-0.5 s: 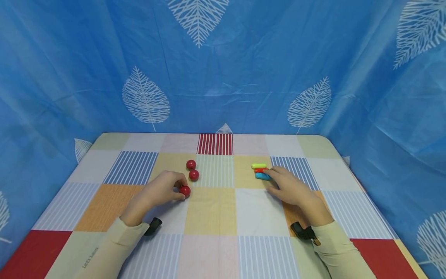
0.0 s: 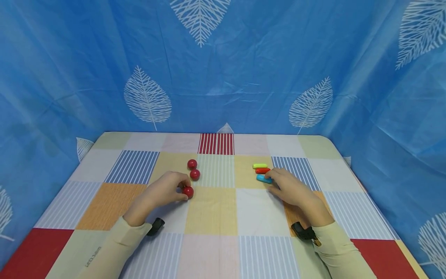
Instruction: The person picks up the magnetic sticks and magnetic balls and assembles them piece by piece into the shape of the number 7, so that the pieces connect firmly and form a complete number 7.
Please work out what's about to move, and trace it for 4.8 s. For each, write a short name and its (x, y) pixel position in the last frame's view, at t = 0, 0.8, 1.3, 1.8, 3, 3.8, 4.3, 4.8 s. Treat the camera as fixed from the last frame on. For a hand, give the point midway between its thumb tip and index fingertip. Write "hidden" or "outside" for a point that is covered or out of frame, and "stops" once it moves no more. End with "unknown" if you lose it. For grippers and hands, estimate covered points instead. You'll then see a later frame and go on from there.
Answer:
red magnetic ball: (188, 192) (189, 193) (192, 194) (200, 197) (206, 198) stops
blue magnetic stick: (265, 179) (262, 186) (264, 187) (261, 189) (236, 195) (223, 199) (218, 200) (218, 200)
left hand: (190, 196) (191, 196) (194, 197) (202, 200) (208, 200) (207, 202) (205, 204) (204, 205)
right hand: (268, 185) (264, 189) (265, 190) (262, 191) (238, 197) (225, 201) (221, 202) (220, 203)

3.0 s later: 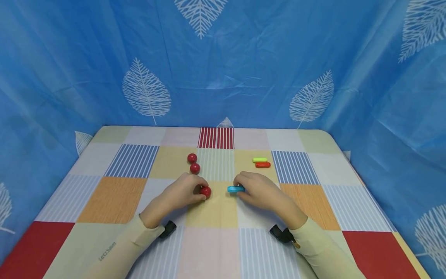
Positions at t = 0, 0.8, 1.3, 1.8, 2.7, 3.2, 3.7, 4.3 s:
blue magnetic stick: (236, 189) (223, 194) (219, 194) stops
left hand: (208, 195) (207, 196) (205, 198) (204, 199) stops
right hand: (238, 192) (225, 195) (221, 196) (220, 197) (218, 184) (208, 175) (198, 169) (197, 172)

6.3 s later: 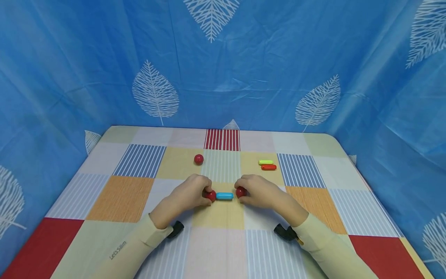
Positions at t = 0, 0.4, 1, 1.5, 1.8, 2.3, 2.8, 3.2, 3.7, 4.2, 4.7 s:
red magnetic stick: (269, 167) (269, 167) (269, 167) (269, 167) (269, 167) (269, 167) (269, 167) (268, 167) (269, 169) (269, 172) (268, 179)
right hand: (238, 195) (236, 200) (236, 197) (244, 193) (251, 188) (262, 175) (267, 171) (268, 171) (268, 173) (270, 175) (268, 181)

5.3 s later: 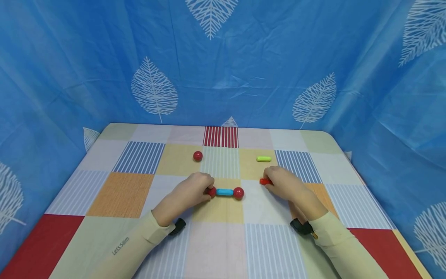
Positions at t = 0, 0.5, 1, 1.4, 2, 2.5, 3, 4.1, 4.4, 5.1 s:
red magnetic stick: (266, 181) (266, 187) (262, 193) (259, 196) (257, 201) (253, 204) (248, 211) (235, 209) (234, 206) (233, 205)
right hand: (267, 184) (267, 189) (264, 195) (260, 199) (259, 205) (255, 208) (249, 212) (238, 212) (237, 209) (236, 208)

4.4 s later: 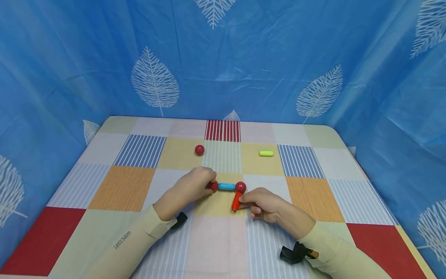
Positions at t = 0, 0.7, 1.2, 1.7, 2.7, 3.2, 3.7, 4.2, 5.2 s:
right hand: (239, 204) (238, 204) (243, 204) (245, 201) (266, 171) (274, 159) (274, 152) (270, 153) (271, 159)

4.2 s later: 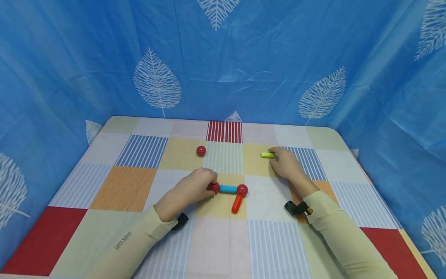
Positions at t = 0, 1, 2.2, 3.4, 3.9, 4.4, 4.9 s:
yellow-green magnetic stick: (268, 155) (268, 161) (264, 174) (239, 201) (229, 214) (222, 223) (221, 222)
right hand: (272, 155) (273, 161) (269, 175) (243, 202) (233, 215) (226, 224) (225, 224)

